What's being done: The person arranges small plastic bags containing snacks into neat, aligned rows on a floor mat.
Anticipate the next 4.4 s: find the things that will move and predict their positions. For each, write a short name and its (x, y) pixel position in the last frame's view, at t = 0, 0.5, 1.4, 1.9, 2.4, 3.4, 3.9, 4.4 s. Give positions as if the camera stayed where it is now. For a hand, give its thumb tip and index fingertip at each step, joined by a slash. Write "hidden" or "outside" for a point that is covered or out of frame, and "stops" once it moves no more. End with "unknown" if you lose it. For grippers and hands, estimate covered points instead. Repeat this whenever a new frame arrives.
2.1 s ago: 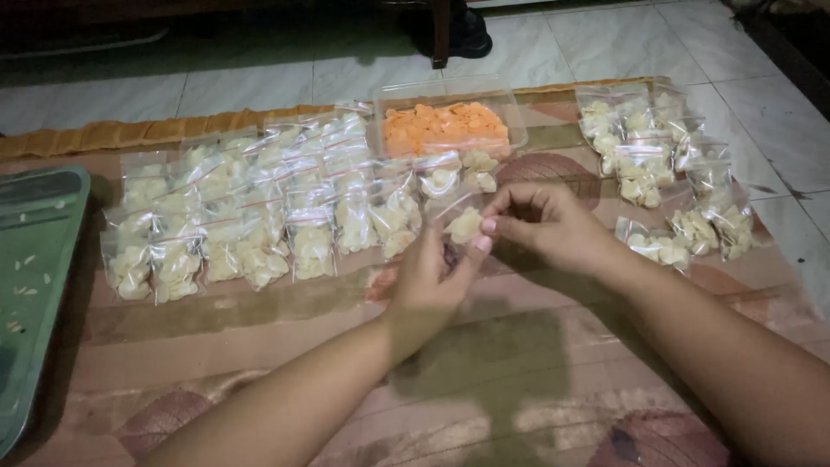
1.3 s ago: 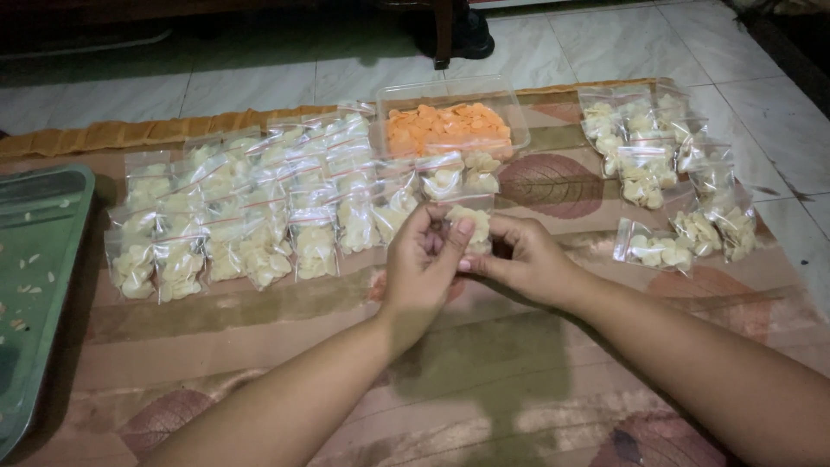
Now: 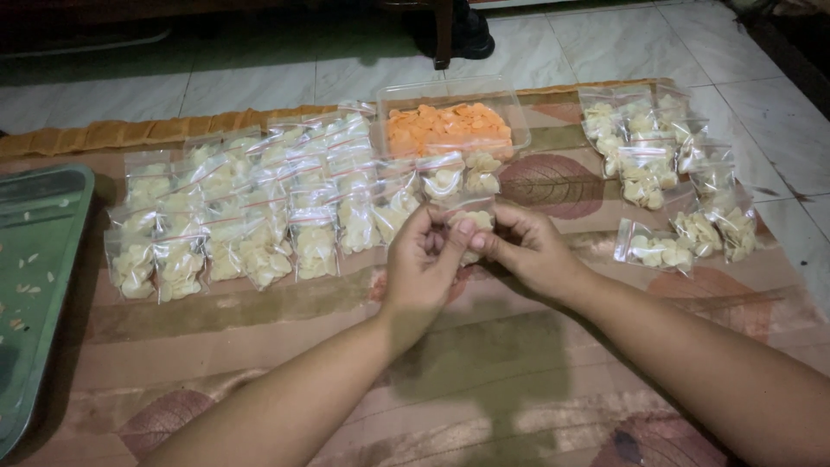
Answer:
small zip bag of pale chips: (469, 227) (470, 222) (480, 182) stops
small zip bag of pale chips: (645, 178) (645, 178) (645, 178) (640, 172) (574, 177) (462, 210) (470, 210) (475, 210)
left hand: (470, 224)/(467, 230) (468, 224)/(459, 220) (516, 301)/(517, 295) (513, 301)/(515, 300) (516, 281)/(505, 236) (474, 231)/(467, 246) (474, 234)/(460, 212) (460, 217)/(462, 212)
right hand: (455, 229)/(465, 241) (458, 248)/(466, 236) (497, 201)/(504, 191) (626, 171)/(648, 133) (595, 154)/(584, 145) (466, 234)/(462, 204) (466, 221)/(465, 229) (446, 234)/(449, 230)

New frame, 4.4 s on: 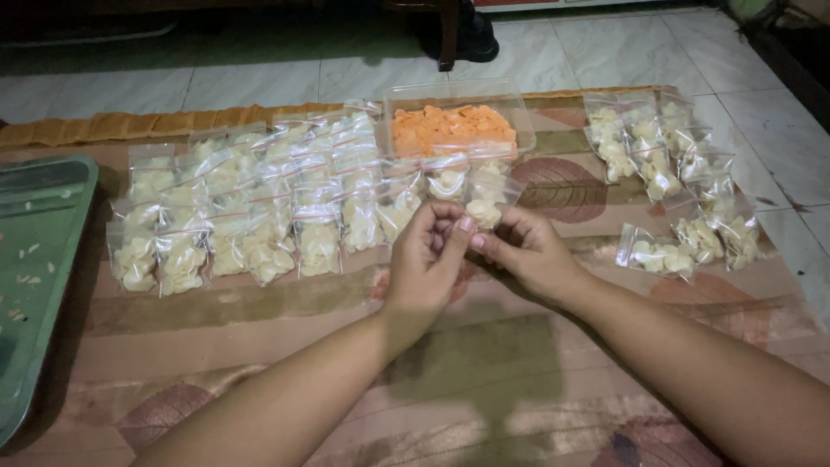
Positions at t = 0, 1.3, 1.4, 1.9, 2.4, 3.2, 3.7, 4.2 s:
small zip bag of pale chips: (485, 211) (465, 225) (465, 225) (470, 222) (462, 220) (461, 213) stops
left hand: (466, 219)/(468, 214) (483, 232)/(466, 239) (487, 228)/(469, 238) (487, 229)/(478, 224) (482, 221)/(472, 220) (477, 222)/(473, 225) (482, 228)/(469, 234) (484, 230)/(471, 235)
right hand: (451, 236)/(455, 231) (461, 257)/(472, 258) (463, 257)/(475, 260) (468, 239)/(473, 259) (467, 243)/(462, 246) (463, 237)/(463, 251) (466, 244)/(467, 254) (468, 247)/(470, 254)

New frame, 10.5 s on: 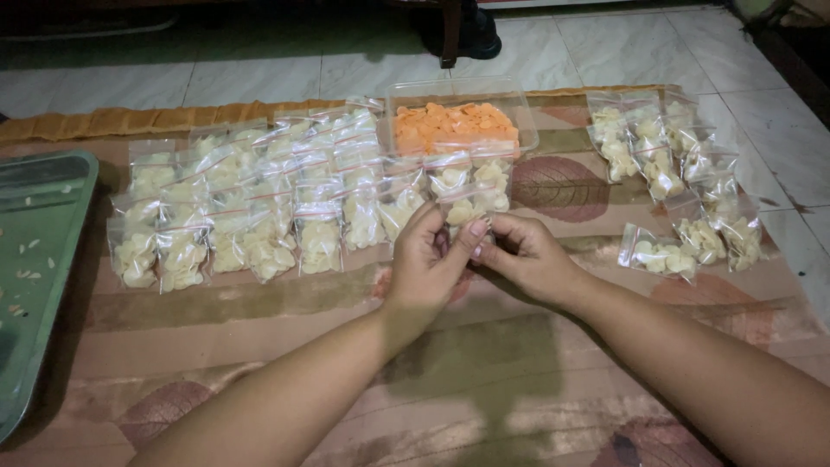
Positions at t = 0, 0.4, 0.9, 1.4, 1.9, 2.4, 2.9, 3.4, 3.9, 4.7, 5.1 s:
small zip bag of pale chips: (464, 211) (464, 212) (464, 212) (464, 212) (463, 211) (464, 211) (468, 205) (469, 208) (554, 125) (517, 166) (517, 166)
left hand: (479, 225)/(465, 240) (475, 224)/(466, 235) (477, 223)/(464, 238) (476, 227)/(470, 231) (476, 224)/(467, 234) (481, 225)/(468, 231) (473, 220)/(471, 218) (463, 211)/(467, 216) (456, 216)/(468, 220) (458, 216)/(473, 224) (460, 218)/(470, 226)
right hand: (464, 246)/(462, 250) (467, 247)/(465, 249) (467, 244)/(464, 247) (467, 247)/(465, 249) (466, 246)/(465, 250) (467, 244)/(468, 246) (468, 235)/(470, 239) (469, 237)/(471, 238) (560, 138)/(563, 146) (578, 159)/(581, 145) (633, 182)/(662, 147)

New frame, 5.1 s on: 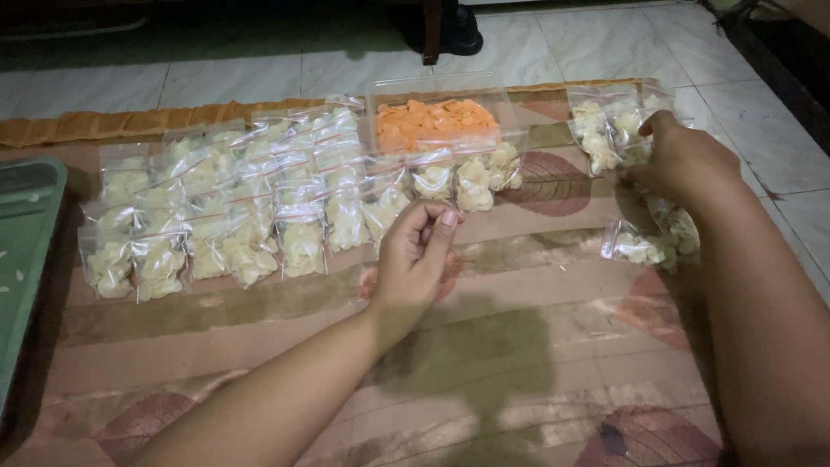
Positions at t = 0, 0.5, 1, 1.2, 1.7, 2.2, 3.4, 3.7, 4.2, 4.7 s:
small zip bag of pale chips: hidden (633, 155) (457, 218) (459, 226) (460, 217) (452, 219) (452, 204) (456, 200) (458, 209) (458, 213)
left hand: (451, 215)/(461, 222) (452, 214)/(461, 225) (464, 217)/(466, 214) (462, 213)/(462, 222) (474, 228)/(464, 216) (463, 206)/(458, 206) (462, 208)/(456, 216) (462, 205)/(455, 218) (453, 206)/(452, 217) (471, 211)/(459, 213)
right hand: (619, 174)/(646, 139) (634, 173)/(634, 129) (459, 250)/(460, 184) (452, 260)/(452, 217) (446, 253)/(453, 251) (448, 250)/(445, 253) (453, 238)/(448, 245) (451, 236)/(453, 248) (448, 237)/(445, 236) (442, 246)/(444, 240)

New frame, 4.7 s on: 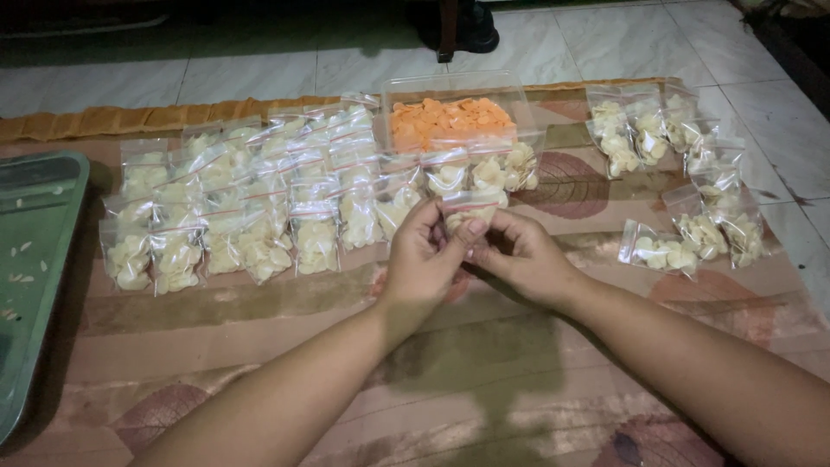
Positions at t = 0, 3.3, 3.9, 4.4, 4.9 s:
small zip bag of pale chips: (471, 215) hidden (546, 213) stops
small zip bag of pale chips: (620, 153) (521, 221) (477, 267) (478, 252) (476, 239)
left hand: (483, 212)/(471, 215) outside (457, 247)/(453, 240) (478, 259)/(467, 245) (468, 247)/(456, 237)
right hand: (454, 248)/(456, 241) (509, 245)/(513, 209) (460, 284)/(462, 234) (467, 271)/(469, 252) (474, 246)/(475, 247)

